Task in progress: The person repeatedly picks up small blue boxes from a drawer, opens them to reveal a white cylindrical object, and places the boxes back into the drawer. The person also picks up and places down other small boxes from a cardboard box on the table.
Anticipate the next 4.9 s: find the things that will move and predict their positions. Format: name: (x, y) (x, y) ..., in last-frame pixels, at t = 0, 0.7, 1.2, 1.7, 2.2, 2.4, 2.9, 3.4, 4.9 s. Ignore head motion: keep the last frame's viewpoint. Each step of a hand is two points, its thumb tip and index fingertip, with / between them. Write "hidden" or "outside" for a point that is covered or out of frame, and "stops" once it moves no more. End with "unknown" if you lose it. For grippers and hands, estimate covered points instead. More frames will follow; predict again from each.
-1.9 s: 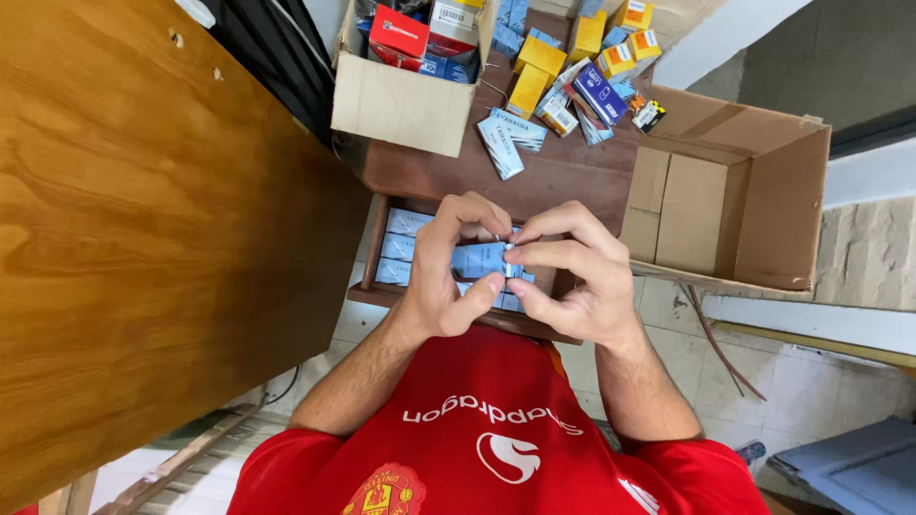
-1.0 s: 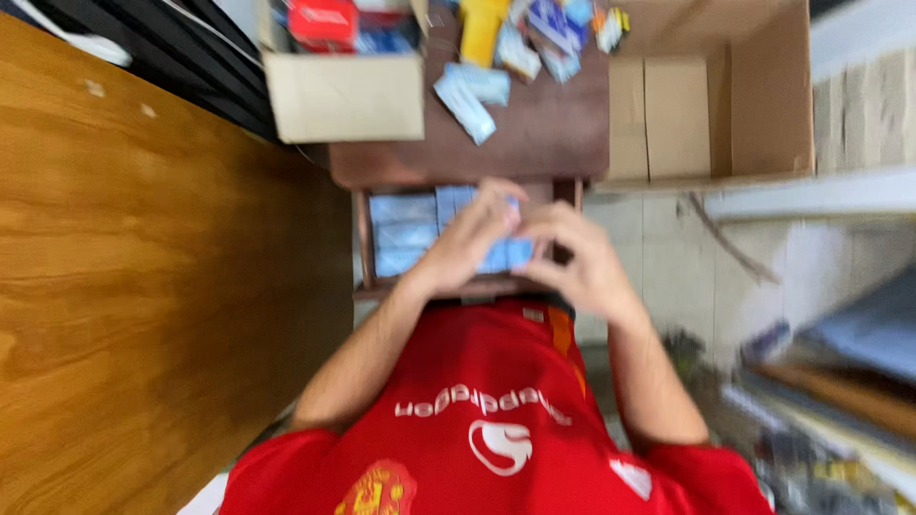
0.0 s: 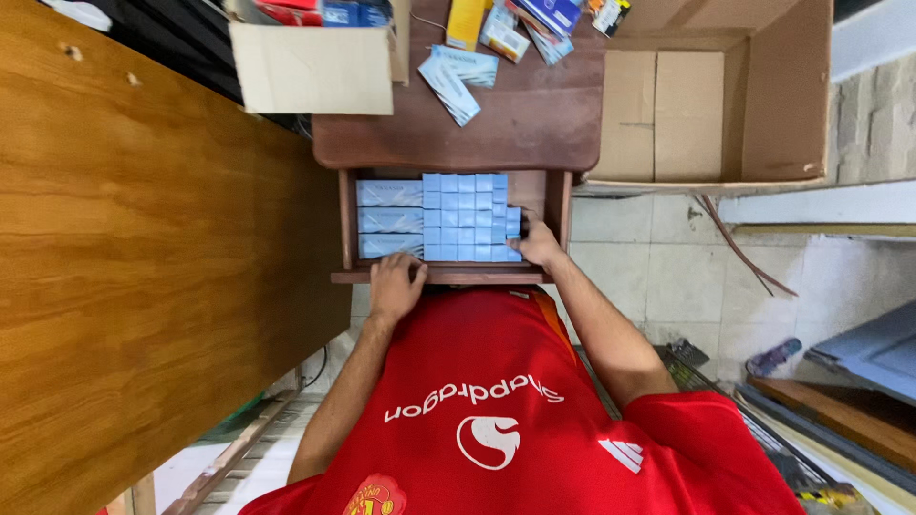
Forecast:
small light-blue box: outside outside outside outside outside outside (412, 91) (442, 138) (532, 190)
left hand: (425, 267)/(419, 266) (422, 282)/(417, 273) (425, 276)/(418, 274) (419, 273)/(416, 269) (423, 275)/(418, 272) (422, 272)/(416, 268) (387, 140)/(370, 108) (439, 156)/(438, 117) (504, 207)/(488, 205)
right hand: (505, 240)/(517, 211) (491, 248)/(507, 236) (485, 120)/(481, 109) outside outside outside (412, 108)/(424, 64) (455, 146)/(449, 122) (531, 194)/(529, 178)

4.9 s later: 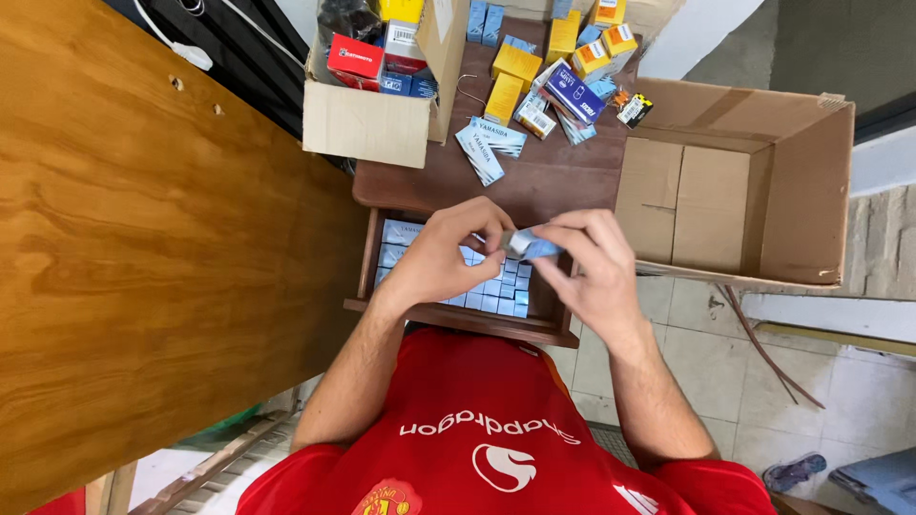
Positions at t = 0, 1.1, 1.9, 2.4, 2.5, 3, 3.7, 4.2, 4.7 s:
small light-blue box: (532, 245) (469, 251) (459, 259) (455, 246) (449, 238) (444, 234) (471, 242) (476, 250) (453, 260)
white cylindrical sleeve: hidden hidden (467, 260) hidden hidden hidden hidden hidden (541, 227)
left hand: (507, 255)/(491, 251) (473, 229)/(480, 227) (459, 237)/(465, 239) (454, 255)/(468, 217) (457, 248)/(465, 207) (449, 248)/(449, 216) (458, 245)/(488, 204) (461, 252)/(492, 208) (455, 251)/(480, 233)
right hand: (534, 248)/(532, 234) (489, 262)/(482, 240) (493, 262)/(475, 270) (493, 264)/(486, 267) (486, 260)/(487, 252) (525, 267)/(517, 227) (491, 245)/(477, 231) (492, 255)/(487, 239) (552, 229)/(550, 211)

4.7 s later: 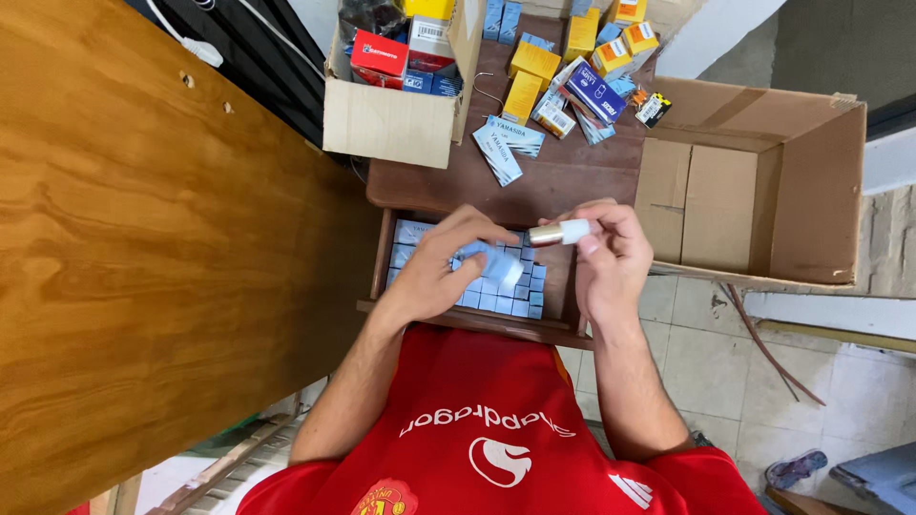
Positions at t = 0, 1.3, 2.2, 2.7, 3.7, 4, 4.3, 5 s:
small light-blue box: (492, 266) (471, 282) (490, 272) (490, 266) (497, 243) (506, 244) (514, 250) (496, 254)
small bulb with metal base: (545, 235) (515, 242) (516, 233) (516, 228) hidden hidden hidden hidden
white cylindrical sleeve: (574, 230) (600, 218) (541, 226) (539, 223) (520, 248) hidden hidden hidden
left hand: (487, 255)/(515, 237) (503, 257)/(503, 249) (519, 241)/(521, 232) (518, 234)/(519, 225) (479, 199)/(493, 223) (487, 206)/(499, 223) (510, 227)/(514, 226) (520, 246)/(523, 232)
right hand: (587, 233)/(583, 214) (596, 228)/(624, 207) (537, 241)/(551, 221) (545, 233)/(555, 213) (513, 257)/(530, 244) (520, 264)/(514, 248) (527, 254)/(531, 243) (505, 270)/(547, 251)

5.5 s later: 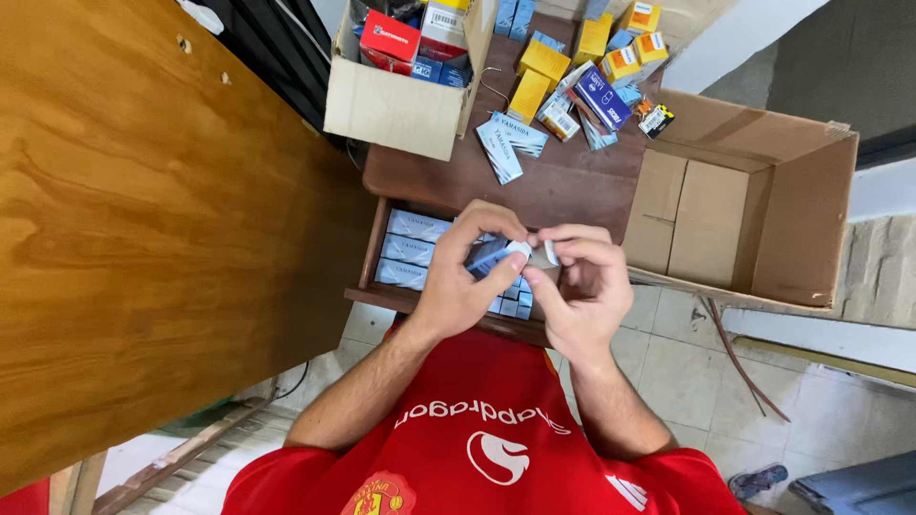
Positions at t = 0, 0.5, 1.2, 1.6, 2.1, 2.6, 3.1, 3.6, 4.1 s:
small light-blue box: (499, 257) (495, 260) (502, 271) (509, 277) (513, 284) (523, 288) (519, 273) (565, 278) (548, 254)
left hand: (523, 254)/(523, 235) (512, 256)/(512, 246) (518, 294)/(515, 248) (524, 305)/(524, 242) (515, 303)/(535, 227) (523, 308)/(549, 224) (524, 300)/(546, 218) (457, 316)/(463, 269) (422, 294)/(420, 290)
right hand: (522, 266)/(567, 250) (517, 268)/(529, 245) (524, 285)/(527, 260) (520, 290)/(533, 261) (522, 298)/(536, 276) (538, 299)/(547, 284) (514, 291)/(522, 265) (563, 289)/(572, 268) (548, 265)/(553, 246)

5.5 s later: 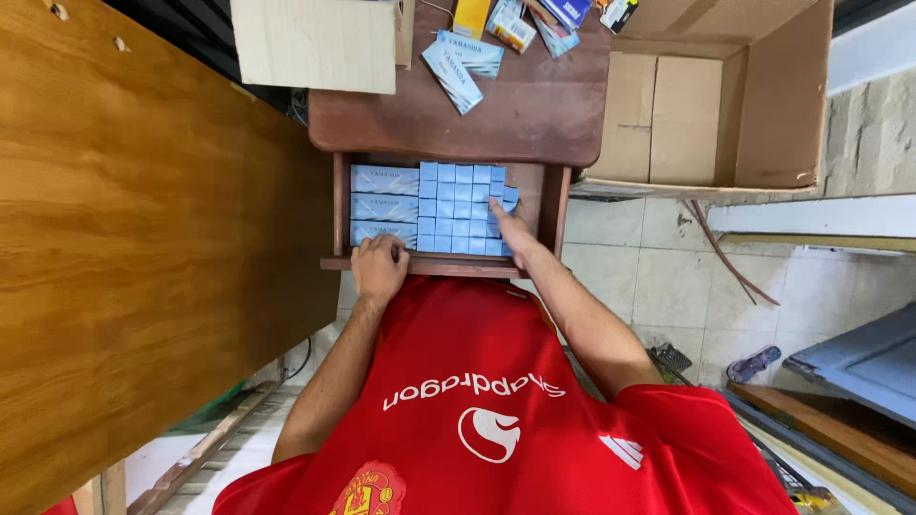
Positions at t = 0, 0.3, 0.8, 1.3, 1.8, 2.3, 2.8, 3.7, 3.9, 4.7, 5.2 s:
small light-blue box: outside outside outside outside outside outside (461, 21) (420, 205) (415, 203) (407, 179) (408, 189)
left hand: (402, 252)/(401, 251) (404, 251)/(401, 249) (403, 250)/(402, 250) (395, 236)/(393, 236) (393, 233)/(386, 236) (392, 235)/(387, 237) (395, 234)/(389, 234) (431, 195)/(438, 167) (441, 204)/(437, 163) (436, 197)/(426, 155) (437, 204)/(429, 163)
right hand: (485, 196)/(506, 219) (482, 199)/(517, 203) (502, 206)/(537, 206) (468, 13)/outside outside outside (445, 43)/outside (437, 217)/(424, 185) (442, 220)/(431, 187) (436, 183)/(428, 159) (436, 187)/(433, 179)

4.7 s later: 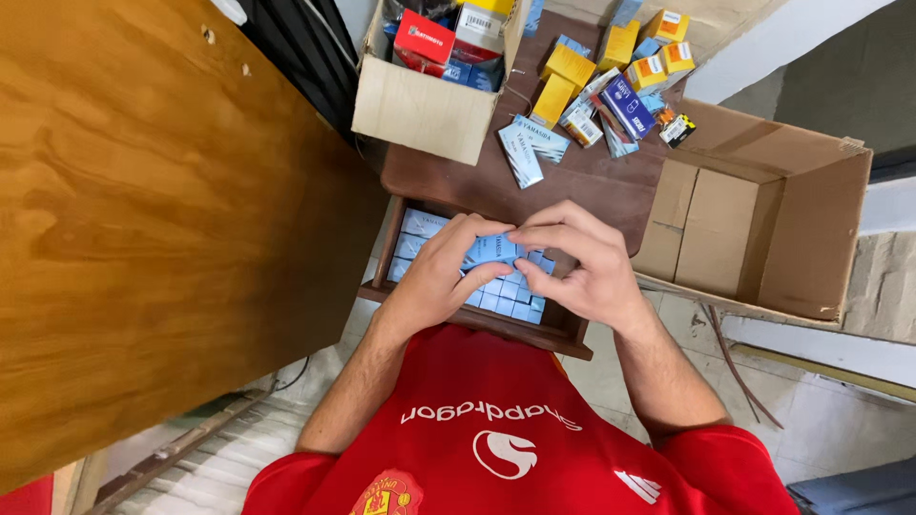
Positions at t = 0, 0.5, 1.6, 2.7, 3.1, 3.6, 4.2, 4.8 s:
small light-blue box: (494, 250) (495, 260) (501, 262) (502, 244) (497, 242) (495, 253) (499, 259) (505, 274)
left hand: (509, 267)/(508, 229) (510, 275)/(511, 237) (510, 275)/(518, 228) (518, 263)/(512, 220) (515, 252)/(514, 211) (524, 257)/(523, 229) (524, 267)/(534, 230) (532, 284)/(523, 222)
right hand: (515, 257)/(514, 236) (516, 262)/(516, 254) (550, 246)/(546, 248) (522, 250)/(529, 225) (518, 251)/(524, 242) (527, 260)/(543, 232) (521, 279)/(524, 273) (519, 320)/(523, 251)

